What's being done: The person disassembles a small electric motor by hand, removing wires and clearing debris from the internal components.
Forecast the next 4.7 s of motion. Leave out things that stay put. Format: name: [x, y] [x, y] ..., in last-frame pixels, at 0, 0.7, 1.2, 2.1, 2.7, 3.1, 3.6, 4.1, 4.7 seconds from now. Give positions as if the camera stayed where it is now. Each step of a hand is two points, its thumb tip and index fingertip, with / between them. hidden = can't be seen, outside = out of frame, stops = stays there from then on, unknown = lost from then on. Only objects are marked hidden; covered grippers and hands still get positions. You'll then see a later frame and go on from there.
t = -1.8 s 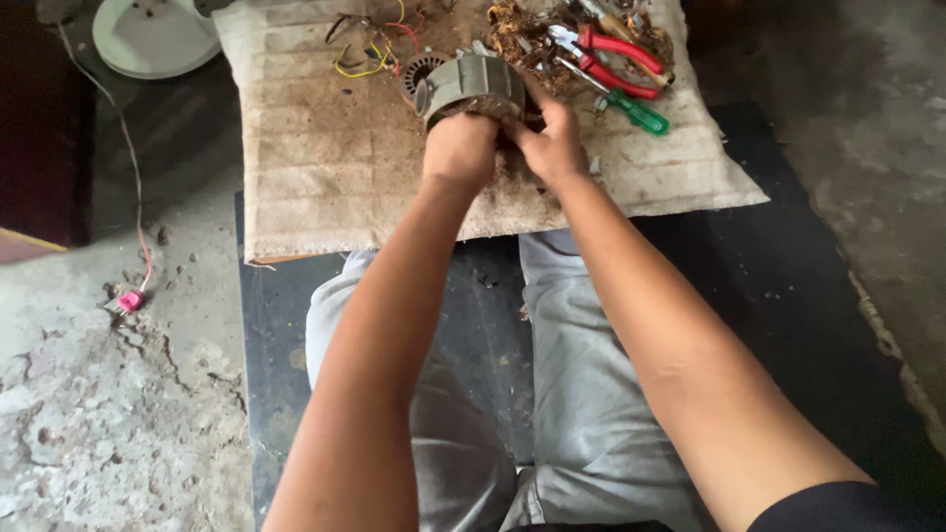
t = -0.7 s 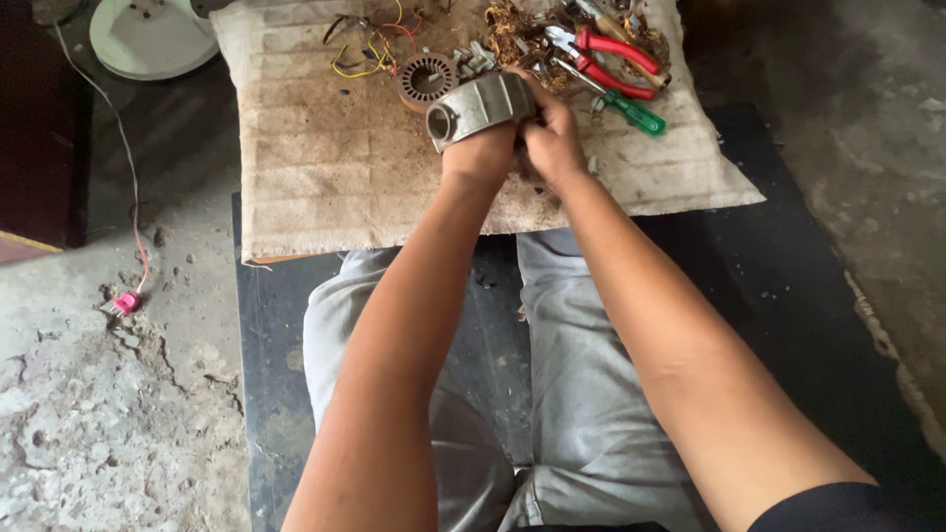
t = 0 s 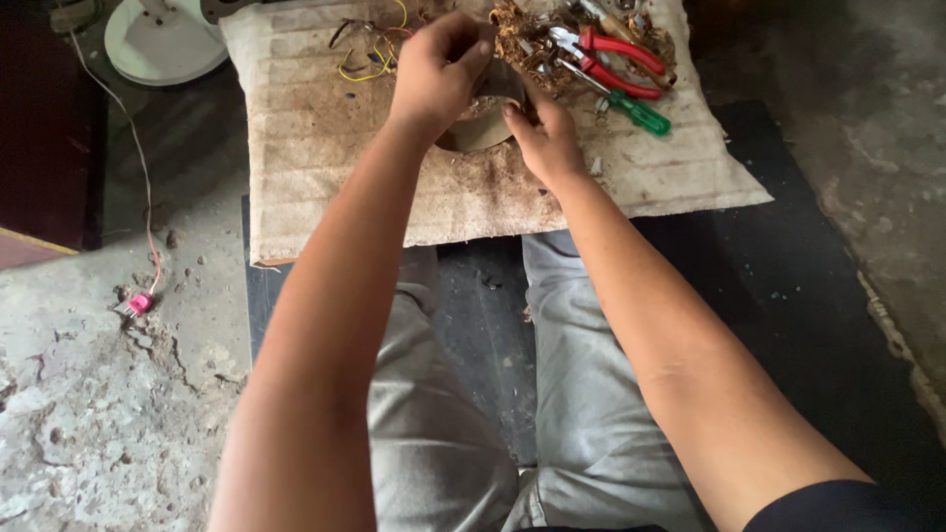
left hand: [488, 46]/[481, 36] [516, 93]/[520, 74] [511, 74]/[493, 52] [492, 86]/[503, 49] [492, 98]/[500, 57] [486, 86]/[502, 53] [491, 104]/[502, 61] [492, 101]/[498, 59] [488, 96]/[499, 55]
right hand: [503, 111]/[512, 67] [512, 108]/[519, 81] [514, 115]/[519, 116] [510, 149]/[499, 147] [508, 140]/[505, 140] [513, 140]/[503, 132] [516, 136]/[513, 133] [528, 140]/[521, 135] [467, 152]/[464, 160]

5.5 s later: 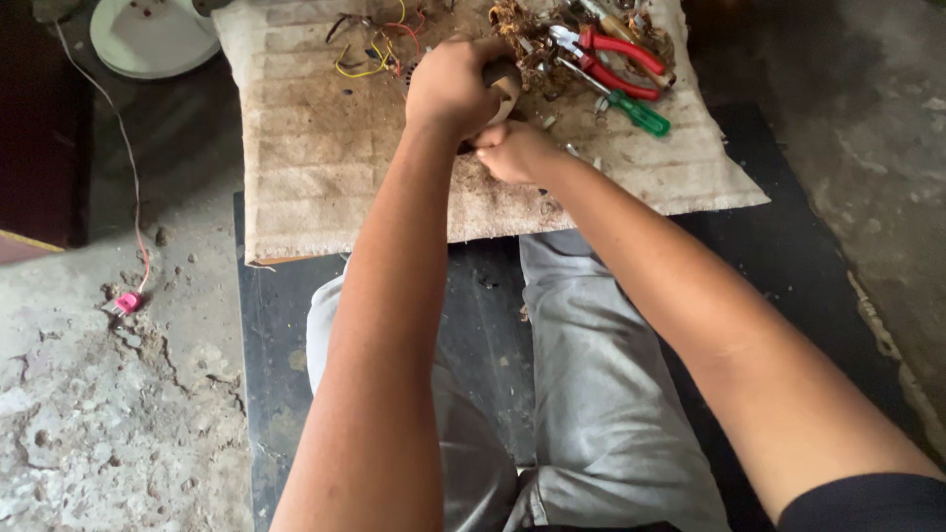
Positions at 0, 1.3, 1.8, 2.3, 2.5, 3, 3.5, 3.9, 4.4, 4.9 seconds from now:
left hand: [494, 94]/[509, 53] [489, 90]/[508, 51] [485, 88]/[504, 51] [490, 92]/[501, 56] [491, 83]/[501, 57] [501, 80]/[509, 55] [509, 79]/[507, 55] [502, 94]/[512, 61] [490, 104]/[506, 61] [467, 111]/[487, 53]
right hand: [478, 151]/[475, 152] [522, 139]/[505, 124] [521, 131]/[501, 116] [517, 148]/[500, 146] [490, 161]/[475, 164] [488, 158]/[476, 156] [517, 144]/[503, 127] [518, 151]/[505, 129] [517, 149]/[498, 124] [520, 149]/[497, 125]

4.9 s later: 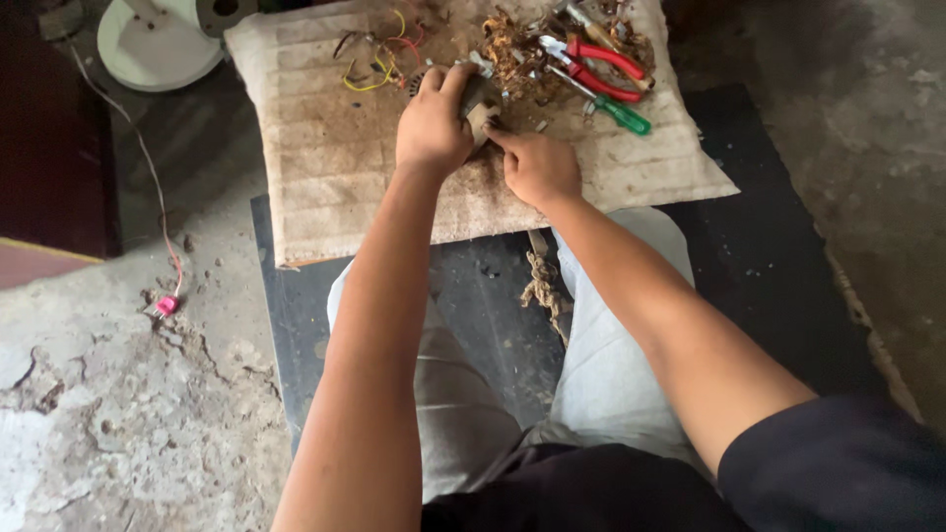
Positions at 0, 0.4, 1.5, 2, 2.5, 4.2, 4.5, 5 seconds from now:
gray metal motor housing: [476, 112] [470, 104] [467, 122] [481, 118] hidden [509, 96] [515, 92] [506, 93]
left hand: [457, 119]/[473, 67] [458, 115]/[455, 59] [461, 113]/[439, 105] [468, 111]/[463, 111] [474, 126]/[457, 122] [484, 87]/[481, 93] [485, 82]/[484, 82] [480, 82]/[477, 83]
right hand: [509, 151]/[486, 130] [504, 149]/[480, 128] [499, 144]/[484, 121] [501, 137]/[489, 115] [496, 137]/[488, 123] [487, 146]/[490, 139] [483, 150]/[485, 140] [490, 146]/[496, 142]

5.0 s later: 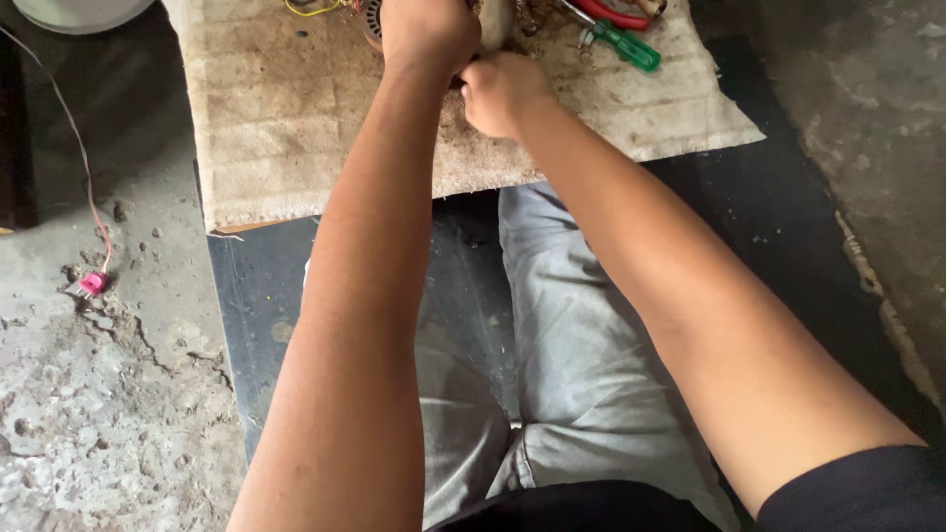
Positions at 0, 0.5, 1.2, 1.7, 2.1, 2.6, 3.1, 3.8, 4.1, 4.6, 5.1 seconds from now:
left hand: [460, 8]/[456, 10] outside outside [451, 1]/outside [451, 6]/outside [457, 8]/outside [456, 9]/outside [453, 10]/outside [455, 14]/outside [448, 14]/outside [454, 3]/outside
right hand: [472, 93]/[479, 89] [485, 102]/[474, 98] [482, 101]/[467, 90] [487, 95]/[462, 87] [469, 87]/[469, 89] [475, 96]/[463, 89] [474, 92]/[458, 91] [486, 84]/[456, 83] [491, 88]/[483, 84] [493, 89]/[467, 86] [501, 100]/[473, 87]

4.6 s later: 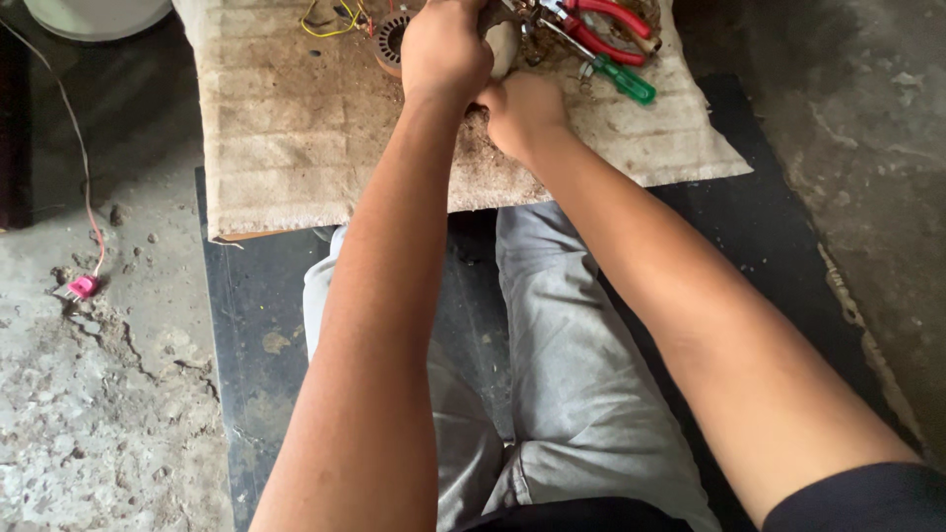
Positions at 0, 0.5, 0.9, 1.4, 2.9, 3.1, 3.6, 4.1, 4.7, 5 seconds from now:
gray metal motor housing: [498, 43] [502, 38] [500, 30] [501, 39] [466, 22] [461, 41] [470, 35] [461, 27] [480, 65] [482, 35]
small dark piece of sandpaper: hidden hidden hidden hidden [548, 79] [544, 79] [545, 78] [548, 79] [566, 63] [579, 59]
left hand: [468, 36]/[487, 4] [474, 26]/[479, 3] [466, 28]/[475, 2] [474, 28]/outside outside [427, 35]/outside [439, 45]/outside [424, 36]/outside [455, 50]/[436, 52] [440, 36]/[430, 6]
right hand: [505, 108]/[479, 105] [512, 119]/[485, 106] [497, 103]/[497, 103] [506, 122]/[479, 113] [534, 78]/[521, 69] [534, 78]/[521, 69] [533, 77]/[522, 67] [533, 75]/[522, 67] [552, 54]/[547, 43] [563, 47]/[560, 31]

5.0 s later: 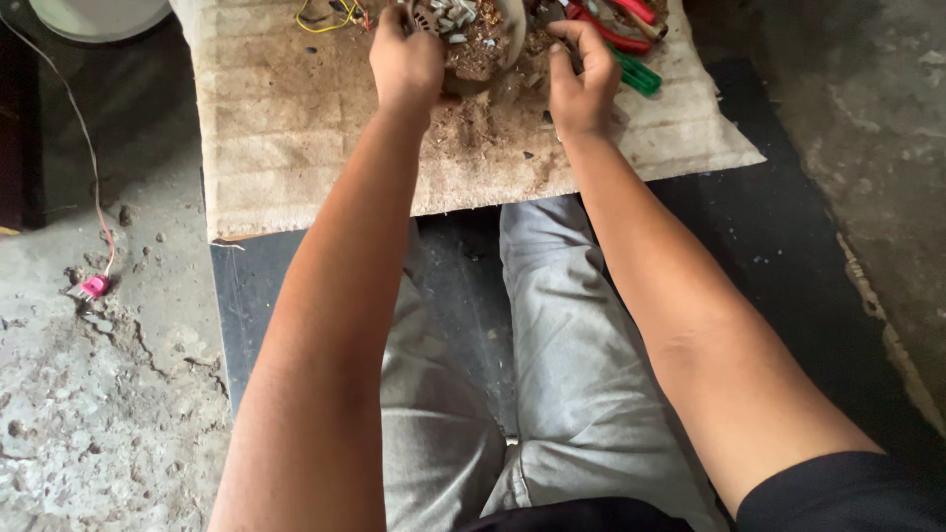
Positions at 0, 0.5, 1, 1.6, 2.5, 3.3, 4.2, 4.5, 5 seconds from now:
small dark piece of sandpaper: [571, 56] [566, 57] [533, 76] [495, 52] hidden hidden hidden hidden hidden
left hand: [427, 39]/[418, 8] [434, 23]/outside [460, 24]/outside [461, 42]/[463, 6] [442, 32]/outside [448, 33]/[460, 8] [468, 60]/[455, 12] [445, 41]/[456, 2] [474, 43]/[462, 5]
right hand: [554, 44]/[550, 28] [547, 50]/[542, 38] [523, 70]/[514, 67] [509, 84]/[501, 80] [519, 84]/[492, 70] [532, 92]/[500, 74] [449, 97]/[461, 107] [515, 90]/[498, 85] [472, 86]/[491, 104]

